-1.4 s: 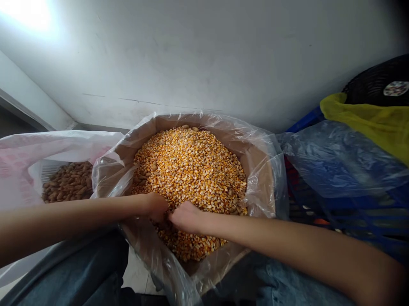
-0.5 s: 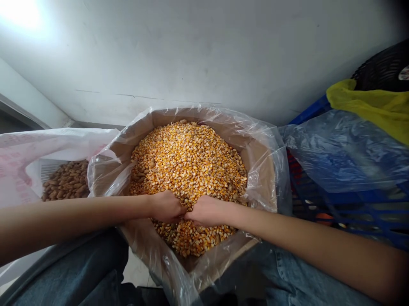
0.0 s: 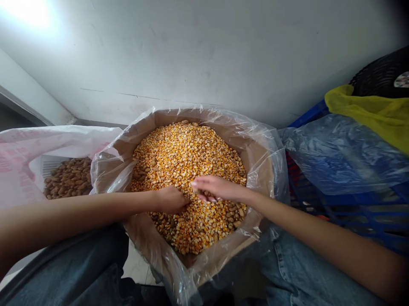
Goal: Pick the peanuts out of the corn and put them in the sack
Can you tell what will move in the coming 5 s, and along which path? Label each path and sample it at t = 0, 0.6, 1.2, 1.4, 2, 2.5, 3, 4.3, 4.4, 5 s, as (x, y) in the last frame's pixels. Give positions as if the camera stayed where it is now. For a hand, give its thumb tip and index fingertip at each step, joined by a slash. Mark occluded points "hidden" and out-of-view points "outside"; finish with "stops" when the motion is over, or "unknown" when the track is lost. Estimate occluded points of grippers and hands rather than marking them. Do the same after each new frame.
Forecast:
handful of peanuts: (206, 194) (199, 200) (193, 205) (192, 207) hidden hidden hidden (204, 186) (200, 185) (181, 178)
left hand: (183, 208)/(180, 209) (183, 220)/(176, 219) (175, 229)/(173, 229) (187, 219)/(178, 217) (185, 228)/(173, 226) (176, 245)/(171, 236) (182, 227)/(175, 228) (150, 133)/(143, 142) (151, 146)/(143, 153) (151, 151)/(143, 160)
right hand: (193, 196)/(197, 201) (197, 221)/(198, 218) (190, 219)/(189, 221) (190, 215)/(189, 212) (197, 218)/(202, 219) (199, 224)/(198, 224) (196, 228)/(193, 223) (186, 177)/(189, 179) (175, 173)/(176, 175) (151, 170)/(155, 172)

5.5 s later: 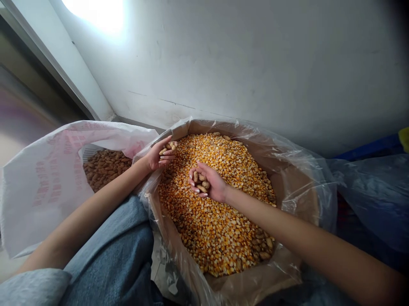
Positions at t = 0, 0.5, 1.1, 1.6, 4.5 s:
handful of peanuts: (201, 182) (197, 183) (190, 185) hidden hidden
handful of peanuts: (168, 150) (147, 150) (115, 151) hidden hidden
left hand: (174, 140)/(178, 151) (174, 174)/(172, 178) (130, 148)/(133, 152) (95, 157)/(97, 146) (218, 129)/(217, 128)
right hand: (194, 168)/(192, 178) (176, 188)/(174, 189) (169, 173)/(172, 179) (156, 163)/(156, 161) (245, 139)/(237, 141)

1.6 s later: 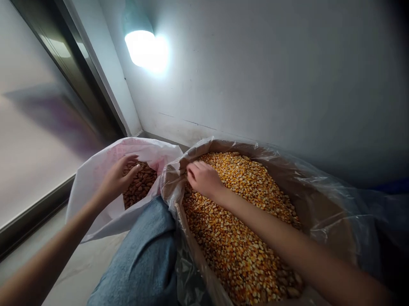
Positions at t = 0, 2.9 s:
left hand: (141, 166)/(141, 157) (239, 148)/(238, 147)
right hand: (186, 175)/(184, 173) (266, 160)/(257, 161)

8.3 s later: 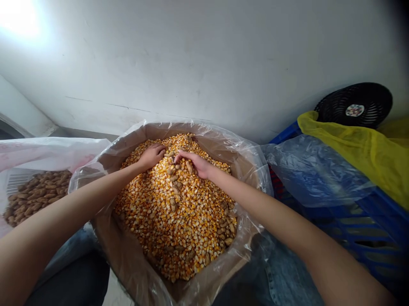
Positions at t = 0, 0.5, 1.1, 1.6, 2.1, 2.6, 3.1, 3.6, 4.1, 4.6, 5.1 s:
left hand: (164, 150)/(167, 148) (163, 150)/(167, 148) (164, 150)/(167, 148) (164, 150)/(167, 148) (164, 150)/(167, 148) (164, 150)/(167, 148) (164, 151)/(167, 149) (177, 170)/(175, 169) (176, 170)/(173, 168) (171, 164)/(167, 171) (160, 160)/(163, 169)
right hand: (180, 151)/(175, 159) (202, 155)/(206, 158) (202, 155)/(202, 159) (202, 161)/(206, 164) unknown

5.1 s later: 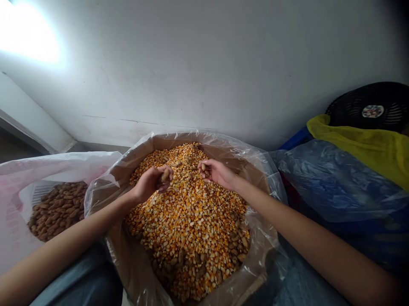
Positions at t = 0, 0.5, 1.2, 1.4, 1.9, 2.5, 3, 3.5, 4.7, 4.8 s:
handful of peanuts: (166, 176) (161, 171) (156, 165) (156, 166) hidden hidden (156, 150) hidden hidden hidden
handful of peanuts: (204, 169) (206, 170) (208, 171) (208, 167) hidden hidden (204, 155) hidden hidden (196, 151)
left hand: (167, 172)/(171, 180) (184, 175)/(185, 173) (158, 158)/(160, 156) (161, 154)/(162, 158) (176, 162)/(174, 163) (181, 161)/(176, 162) (162, 144)/(164, 143) (165, 163)/(162, 160) (168, 159)/(168, 160) (168, 159)/(167, 160)
right hand: (201, 164)/(199, 171) (190, 177)/(193, 178) (199, 164)/(197, 166) (203, 158)/(201, 162) (193, 165)/(195, 166) (187, 162)/(190, 162) (201, 145)/(200, 148) (187, 159)/(189, 157) (178, 149)/(180, 152) (187, 143)/(186, 147)

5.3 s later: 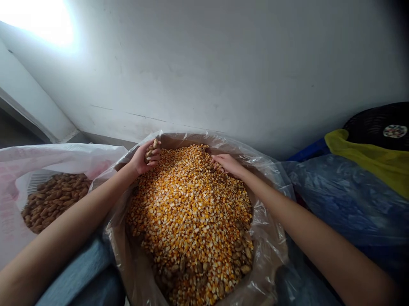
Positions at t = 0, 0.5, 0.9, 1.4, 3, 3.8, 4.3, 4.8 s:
handful of peanuts: (152, 150) (120, 165) hidden hidden hidden hidden hidden hidden
handful of peanuts: (216, 162) (213, 151) hidden hidden hidden hidden hidden hidden
left hand: (155, 141)/(159, 144) (121, 147)/(128, 155) outside/(13, 175) (101, 175)/(117, 172) (151, 179)/(149, 186) (149, 190)/(143, 194) (155, 171)/(153, 177) (209, 171)/(207, 170)
right hand: (213, 155)/(213, 162) (204, 152)/(206, 152) (33, 166)/(41, 159) (130, 195)/(131, 193) (222, 167)/(218, 165) (216, 175)/(214, 173) (216, 172)/(218, 174) unknown

